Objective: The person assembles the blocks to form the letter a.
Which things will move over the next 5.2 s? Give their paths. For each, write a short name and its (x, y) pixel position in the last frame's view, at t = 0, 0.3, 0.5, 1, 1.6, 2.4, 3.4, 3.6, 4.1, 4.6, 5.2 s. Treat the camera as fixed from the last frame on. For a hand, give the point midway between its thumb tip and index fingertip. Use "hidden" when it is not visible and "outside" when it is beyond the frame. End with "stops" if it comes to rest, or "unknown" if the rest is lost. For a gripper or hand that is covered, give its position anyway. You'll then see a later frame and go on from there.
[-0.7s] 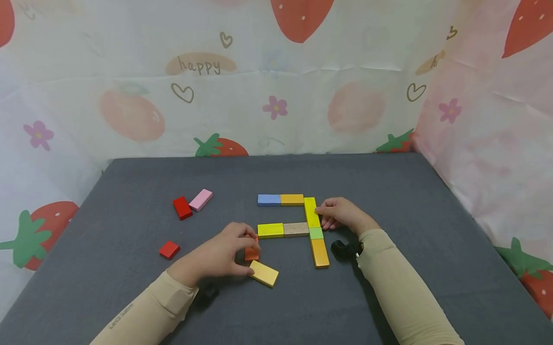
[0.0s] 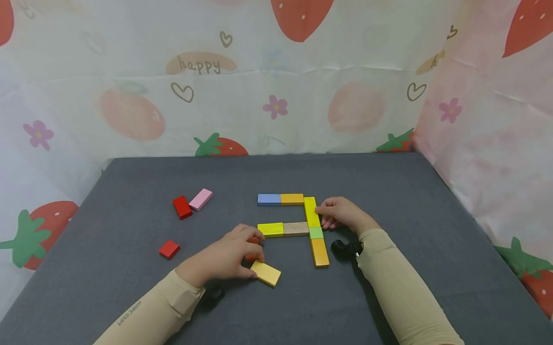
long red block: (182, 207) (182, 207) (182, 207) (182, 207) (184, 206) (181, 206) (177, 223) (175, 226) (194, 226) (239, 234) (279, 242)
left hand: (258, 263) (253, 247) (238, 228) (196, 199) (192, 201) (190, 205) (184, 219) (181, 221) (201, 220) (242, 226) (277, 234)

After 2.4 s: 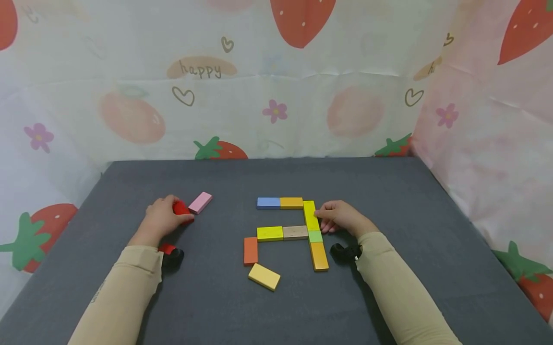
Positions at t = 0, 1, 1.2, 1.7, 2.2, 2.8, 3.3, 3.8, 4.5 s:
long red block: (181, 209) (177, 226) (175, 229) (194, 229) (239, 237) (279, 245) (296, 263) (298, 276) (298, 281)
left hand: (190, 208) (184, 221) (181, 224) (201, 223) (242, 229) (277, 237) (295, 252) (297, 264) (297, 269)

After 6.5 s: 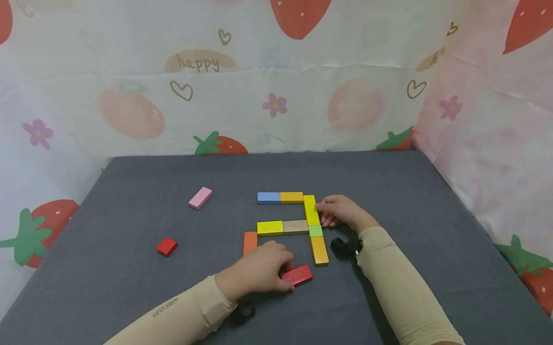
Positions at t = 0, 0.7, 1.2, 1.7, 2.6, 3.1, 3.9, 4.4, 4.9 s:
small red square block: (167, 246) (167, 246) (167, 246) (167, 246) (164, 249) (170, 242) (245, 230) (294, 247) (316, 265)
left hand: (287, 274) (284, 276) (266, 247) (201, 222) (179, 235) (181, 237) (247, 225) (290, 239) (311, 255)

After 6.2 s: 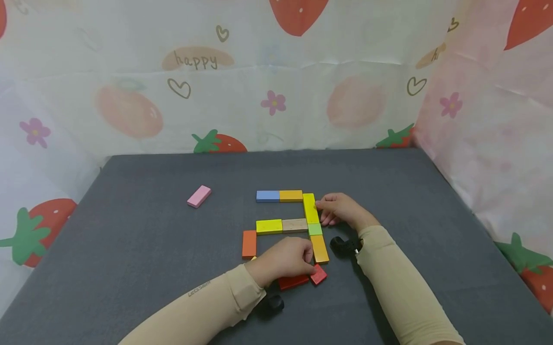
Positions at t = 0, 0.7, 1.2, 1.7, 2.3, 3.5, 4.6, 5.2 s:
pale yellow rectangular block: (254, 259) (254, 259) (254, 259) (254, 259) (254, 259) (254, 259) (265, 273) (261, 272)
left hand: (308, 261) (309, 264) (309, 262) (311, 265) (309, 266) (292, 272) (263, 268) (247, 230)

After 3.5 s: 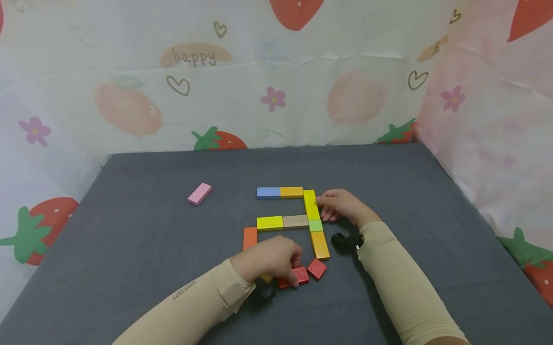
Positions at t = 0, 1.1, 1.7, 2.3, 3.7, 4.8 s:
pink rectangular block: (200, 194) (200, 194) (200, 194) (200, 194) (204, 194) (249, 202)
left hand: (292, 269) (264, 265) (248, 227) (248, 229) (206, 194) (246, 193)

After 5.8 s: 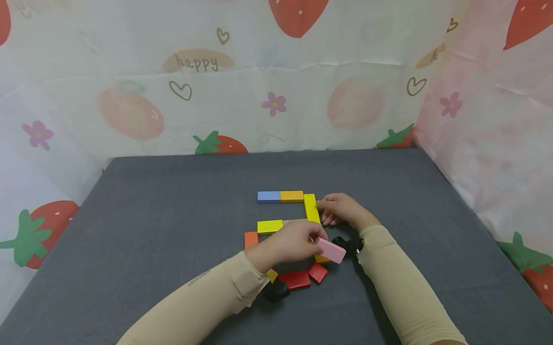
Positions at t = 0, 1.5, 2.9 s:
pink rectangular block: (330, 250) (344, 270) (345, 272)
left hand: (319, 242) (327, 259) (313, 251)

